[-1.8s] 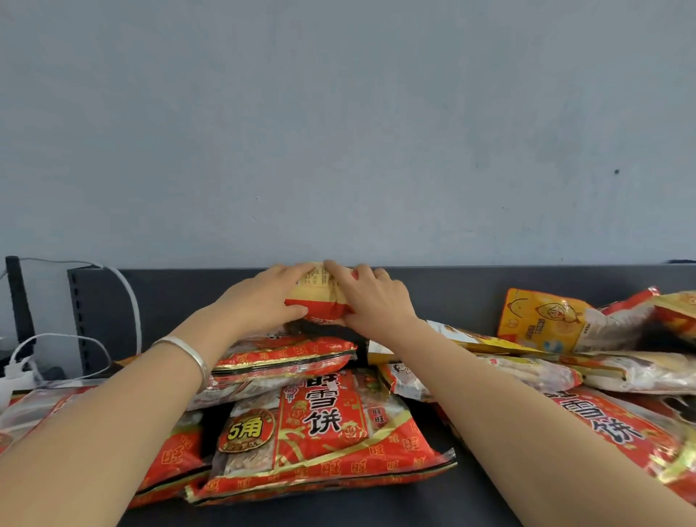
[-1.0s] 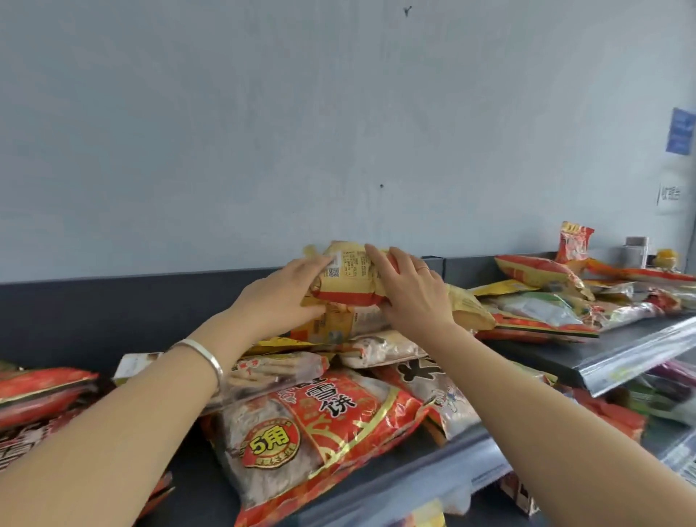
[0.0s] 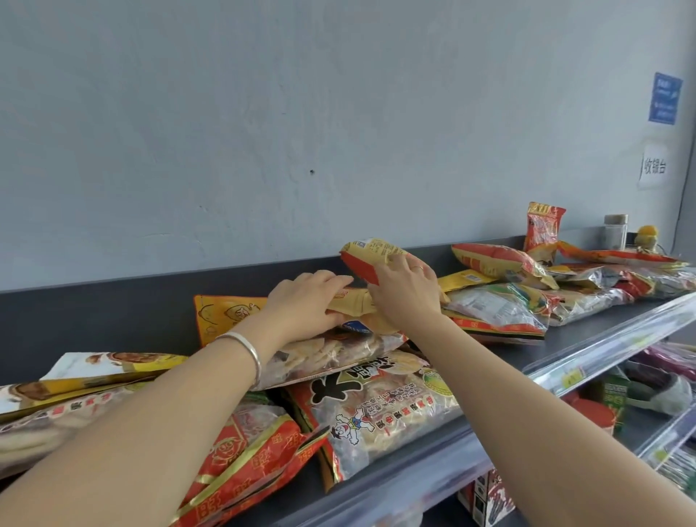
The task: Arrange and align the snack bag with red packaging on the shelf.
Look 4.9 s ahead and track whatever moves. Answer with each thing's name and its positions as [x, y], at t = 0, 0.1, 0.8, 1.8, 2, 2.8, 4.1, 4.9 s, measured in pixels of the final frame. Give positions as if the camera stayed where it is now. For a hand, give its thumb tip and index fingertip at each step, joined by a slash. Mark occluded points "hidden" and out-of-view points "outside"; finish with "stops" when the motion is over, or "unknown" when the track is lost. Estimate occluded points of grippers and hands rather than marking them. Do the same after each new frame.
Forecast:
yellow chip bag with red stripe: [383, 264] [393, 265] [352, 257] stops
left hand: [347, 310]/[353, 270] [328, 300]/[336, 272] outside outside outside unknown
right hand: [371, 281]/[375, 263] [354, 281]/[357, 267] outside outside outside outside outside outside

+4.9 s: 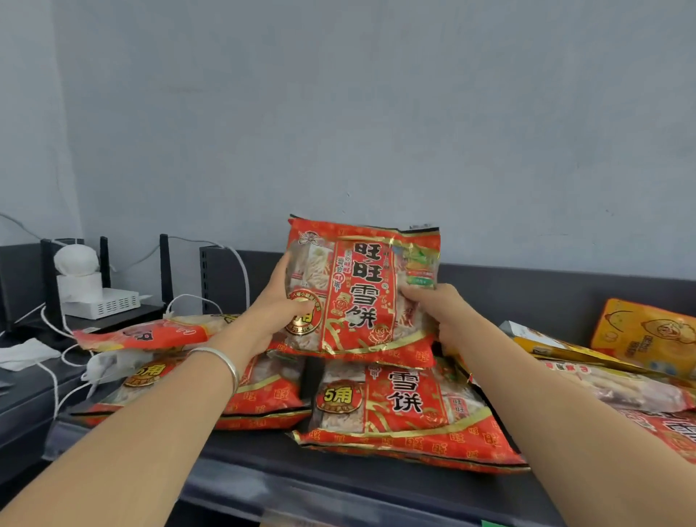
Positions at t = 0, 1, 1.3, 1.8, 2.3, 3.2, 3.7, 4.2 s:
red rice cracker bag: [359, 293] [342, 297] [335, 296] [349, 251] stops
red rice cracker bag: [405, 415] [405, 415] [405, 415] [403, 412] [419, 409] [343, 355] [372, 293] [363, 324]
left hand: [316, 303]/[293, 251] [323, 296]/[301, 272] [332, 295]/[313, 263] [364, 357]/[348, 336] [379, 367]/[355, 358] [319, 295]/[317, 282] [320, 258]/[323, 239] [314, 263]/[290, 267]
right hand: [395, 288]/[401, 294] [395, 287]/[414, 304] [402, 308]/[416, 318] [411, 345]/[426, 355] [439, 381]/[450, 384] [419, 316]/[433, 341] [416, 268]/[437, 271] [407, 290]/[421, 283]

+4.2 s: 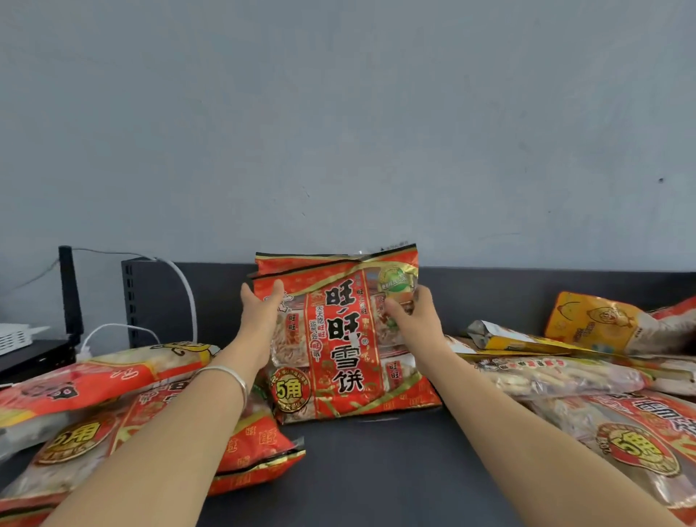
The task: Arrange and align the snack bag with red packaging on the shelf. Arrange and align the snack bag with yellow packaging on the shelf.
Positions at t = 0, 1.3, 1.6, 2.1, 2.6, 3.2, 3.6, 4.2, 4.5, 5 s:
red and yellow mini-bun snack bag: [103, 382] [103, 382] [131, 377] [101, 380] [74, 361] [101, 452] stops
red rice cracker bag: [343, 339] [362, 340] [347, 272] stops
red rice cracker bag: [136, 435] [136, 435] [136, 435] [143, 460] [141, 418] [284, 362] [343, 330] [354, 367] [354, 370] [328, 363]
left hand: [283, 275]/[249, 280] [238, 317]/[237, 307] [142, 387]/[150, 351] [134, 386]/[109, 365] [103, 368]/[94, 352] [202, 327]/[177, 336] [290, 319]/[261, 313] [337, 357]/[268, 311] [371, 331]/[365, 289] [512, 343]/[520, 328]
right hand: [388, 298]/[400, 290] [300, 331]/[297, 306] [206, 394]/[235, 383] [191, 401]/[243, 377] [233, 326]/[198, 302] [344, 289]/[316, 233] [411, 285]/[418, 283] [396, 351]/[420, 349] [412, 326]/[437, 298] [541, 339]/[538, 312]

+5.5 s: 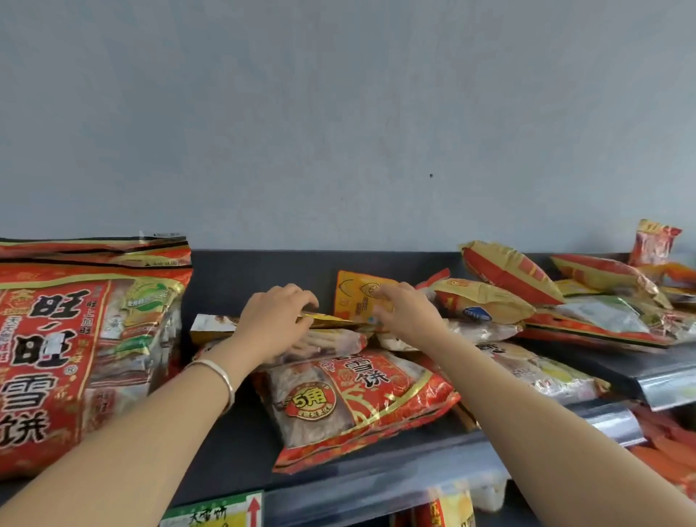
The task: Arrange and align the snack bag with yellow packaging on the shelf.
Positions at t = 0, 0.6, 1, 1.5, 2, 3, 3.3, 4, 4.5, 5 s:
yellow walnut pouch: [326, 318] [319, 324] [319, 292] [357, 283] [367, 277] [494, 221] [618, 246] outside outside [624, 249]
yellow walnut pouch: [223, 327] [223, 327] [223, 327] [223, 327] [280, 323] [360, 260] [545, 234] [670, 234] [660, 218] [628, 218]
left hand: [316, 311]/[321, 298] [315, 302]/[317, 294] [303, 302]/[307, 274] [324, 286]/[326, 289] [293, 328]/[283, 313] [332, 245]/[339, 254] [509, 211]/[500, 211] [628, 216]/[624, 223] [632, 206]/[628, 211] [600, 206]/[598, 210]
right hand: [375, 304]/[373, 288] [356, 319]/[357, 314] [351, 265]/[342, 263] [328, 261]/[331, 282] [375, 270]/[371, 262] [519, 224]/[511, 210] [664, 245]/[650, 232] outside outside [609, 264]/[611, 244]

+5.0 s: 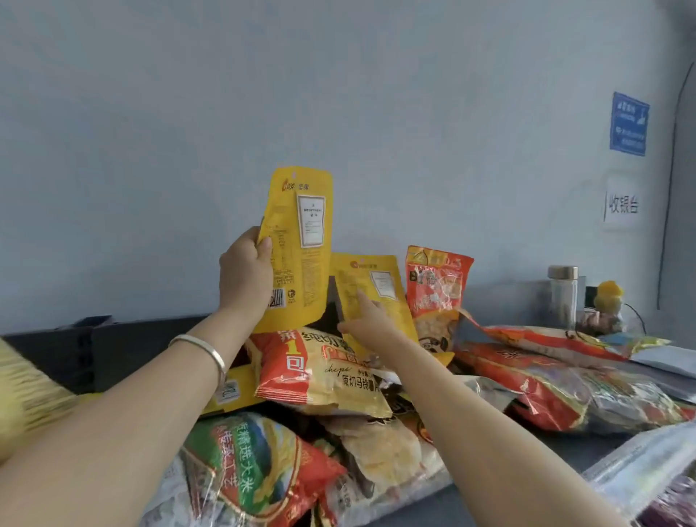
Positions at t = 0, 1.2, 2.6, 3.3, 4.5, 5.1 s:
yellow walnut pouch: [372, 296] [368, 275] stops
yellow walnut pouch: [296, 250] [182, 289] [303, 330] [301, 316] stops
yellow walnut pouch: [231, 389] [231, 389] [231, 389] [152, 406] [177, 321] [299, 256]
gold and red potato chip bag: [318, 373] [306, 372] [385, 335] [411, 337] stops
left hand: [264, 230]/[278, 236] [166, 291]/[175, 271] [285, 306]/[262, 266] [146, 388]/[153, 383] outside/[39, 380] [269, 326]/[261, 250]
right hand: [340, 323]/[358, 288] [297, 336]/[314, 329] [420, 306]/[405, 288] [173, 401]/[170, 370] [201, 313]/[197, 328] [334, 240]/[318, 248]

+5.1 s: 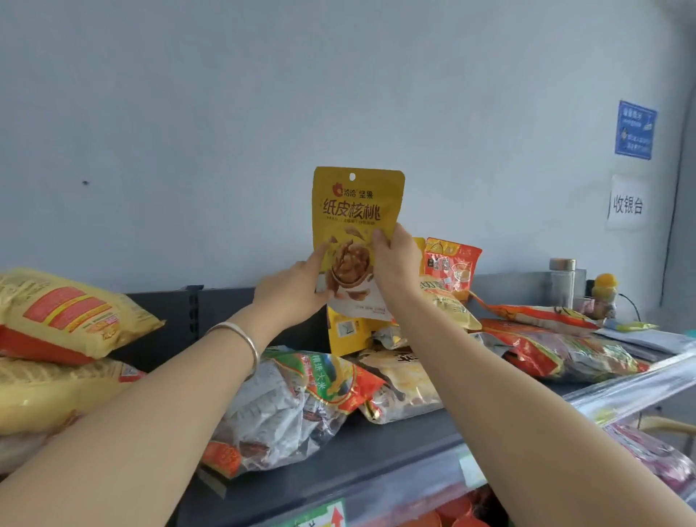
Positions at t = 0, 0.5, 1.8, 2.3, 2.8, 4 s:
yellow walnut pouch: [355, 239] [496, 240] [454, 294] stops
gold and red potato chip bag: [448, 308] [444, 311] [426, 306] stops
red rice cracker bag: [285, 407] [285, 407] [285, 407] [273, 404] [264, 400] [337, 305]
left hand: [336, 286]/[329, 234] [454, 300]/[451, 270] [302, 337]/[304, 335] [240, 378]/[226, 359] [222, 394]/[197, 363] [299, 311]/[281, 298]
right hand: [382, 228]/[371, 233] [516, 239]/[500, 235] [316, 331]/[310, 318] [271, 359]/[303, 346] [286, 356]/[310, 358] [374, 290]/[383, 282]

